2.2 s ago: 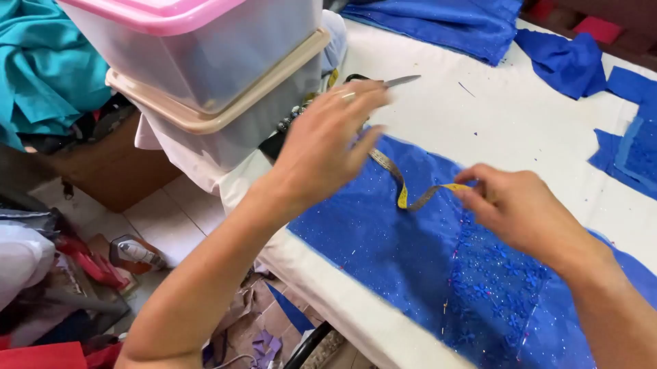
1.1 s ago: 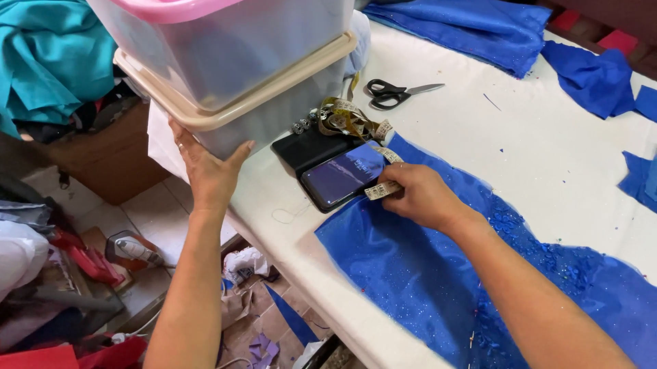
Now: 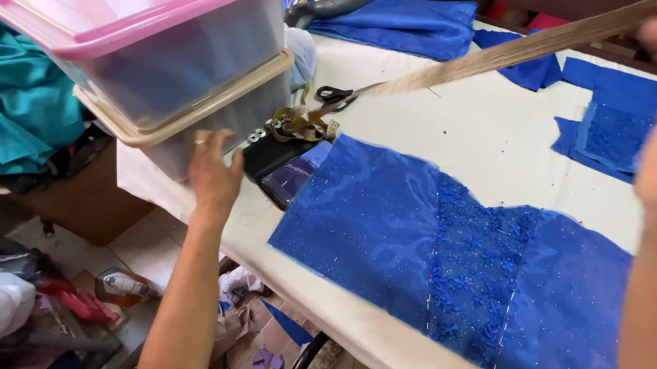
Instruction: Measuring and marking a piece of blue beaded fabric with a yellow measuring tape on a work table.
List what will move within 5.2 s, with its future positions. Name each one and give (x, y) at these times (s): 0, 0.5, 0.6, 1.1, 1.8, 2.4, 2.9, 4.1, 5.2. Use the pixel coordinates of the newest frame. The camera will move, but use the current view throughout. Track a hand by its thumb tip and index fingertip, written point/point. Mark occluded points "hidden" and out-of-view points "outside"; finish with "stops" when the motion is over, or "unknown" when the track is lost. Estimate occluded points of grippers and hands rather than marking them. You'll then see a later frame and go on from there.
yellow measuring tape: (380, 89) (408, 189) (406, 189) (408, 191) (419, 193) (423, 192) (432, 210) stops
blue beaded fabric bodice panel: (474, 272) (474, 272) (474, 272) (474, 272) (474, 272) (474, 272) (474, 272) (474, 272) (478, 285)
small white tailor's chalk: hidden hidden hidden hidden hidden hidden (459, 306) outside outside
left hand: (237, 150)/(233, 136) (278, 114)/(283, 114) (278, 116)/(281, 115) (278, 120)/(280, 120) (276, 129)/(279, 127) (266, 121)/(266, 116) (445, 295)/(448, 286) (320, 271)/(335, 238) (324, 265)/(344, 262)
right hand: (613, 74)/(608, 51) (628, 179)/(612, 159) (608, 195)/(606, 168) (573, 211)/(568, 188) (576, 221)/(577, 193) (578, 239)/(576, 214) (511, 340)/(497, 293) outside outside

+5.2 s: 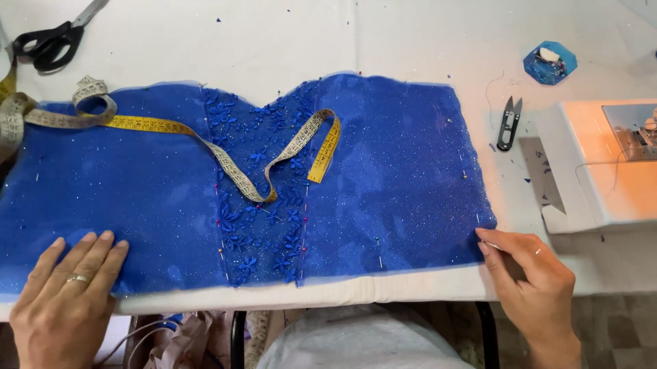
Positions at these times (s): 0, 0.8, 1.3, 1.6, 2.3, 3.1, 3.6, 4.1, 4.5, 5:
yellow measuring tape: (180, 129) (180, 129) (180, 129) (180, 129) (181, 117) (206, 133) (185, 122) (259, 222) (298, 230) (290, 245)
small white tailor's chalk: (493, 246) hidden hidden hidden hidden hidden hidden hidden (524, 251) (530, 248)
left hand: (98, 260)/(124, 243) (372, 296)/(350, 208) (420, 325)/(415, 228) (452, 327)/(458, 228) (300, 153)/(329, 139) (242, 35)/(236, 26) (298, 226)/(262, 250) (435, 257)/(414, 264) (455, 251)/(433, 255) (385, 265)/(388, 252)
right hand: (484, 246)/(481, 236) (477, 221)/(469, 207) (484, 232)/(476, 213) outside (576, 169)/(580, 150) (574, 204)/(592, 185) unknown

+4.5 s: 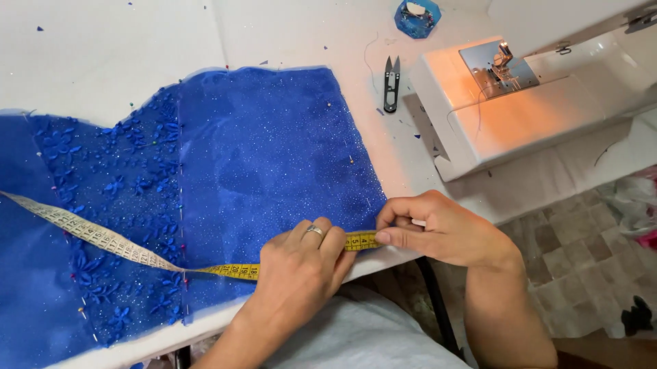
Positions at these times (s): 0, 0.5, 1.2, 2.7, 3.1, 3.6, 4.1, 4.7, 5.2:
yellow measuring tape: (174, 268) (178, 280) (117, 287) (53, 309) (52, 304) (55, 295) outside (9, 186) (8, 191)
small white tailor's chalk: (418, 222) (429, 215) (430, 211) (437, 205) (434, 206) (450, 214) hidden hidden hidden
left hand: (353, 240)/(332, 251) (283, 277)/(284, 262) (252, 277)/(254, 264) (223, 287)/(225, 281) (227, 288)/(228, 282) (230, 283)/(231, 281) (175, 121)/(174, 112) (185, 98)/(190, 88) (190, 99)/(180, 90)
right hand: (379, 239)/(384, 242) (389, 230)/(398, 236) (392, 223)/(402, 231) (396, 216)/(406, 223) (395, 218)/(403, 225) (410, 227)/(412, 229) (348, 75)/(354, 78) (326, 62)/(337, 65) (329, 66)/(333, 70)

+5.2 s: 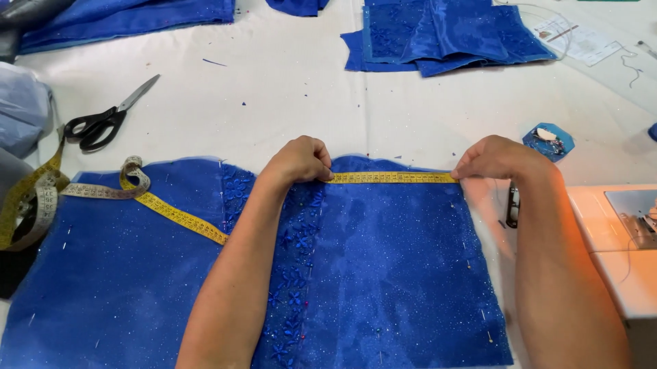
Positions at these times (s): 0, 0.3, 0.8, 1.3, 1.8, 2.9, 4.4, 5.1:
yellow measuring tape: (210, 232) (211, 233) (213, 233) (213, 231) (212, 232) (209, 232) (207, 229) (238, 235)
left hand: (330, 178)/(327, 171) (329, 179)/(325, 157) (330, 180)/(347, 150) (327, 179)/(328, 160) (330, 178)/(335, 165) (331, 179)/(335, 167) (325, 177)/(320, 169) (213, 134)/(228, 126)
right hand: (456, 176)/(457, 179) (456, 176)/(458, 179) (454, 175)/(457, 177) (381, 133)/(374, 140) (341, 168)/(344, 157) (337, 161)/(355, 163) (350, 181)/(358, 175) (351, 179)/(357, 176)

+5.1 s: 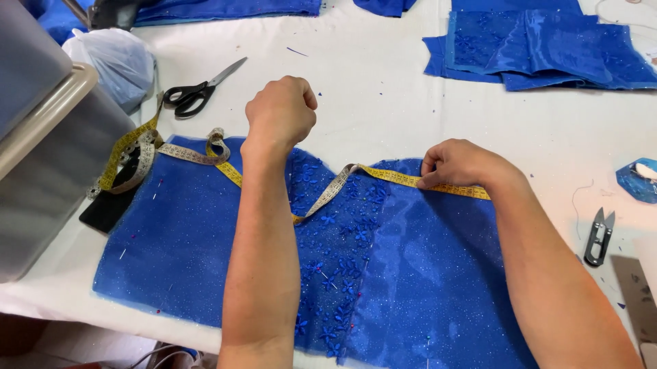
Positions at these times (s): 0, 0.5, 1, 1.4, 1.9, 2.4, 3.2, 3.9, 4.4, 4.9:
yellow measuring tape: (303, 217) (268, 202) (282, 209) stops
left hand: (297, 118)/(311, 113) (373, 160)/(380, 157) (399, 180)/(399, 170) (396, 180)/(397, 176) (396, 173)/(397, 171) (401, 174)/(399, 173) (391, 176)/(397, 165) (392, 175)/(393, 166) (385, 174)/(389, 166) (386, 174)/(396, 169)
right hand: (420, 183)/(425, 181) (450, 142)/(448, 153) (547, 185)/(548, 185) (528, 192)/(534, 191) (525, 197)/(531, 196) (528, 197)/(538, 196) (534, 199)/(532, 202) stops

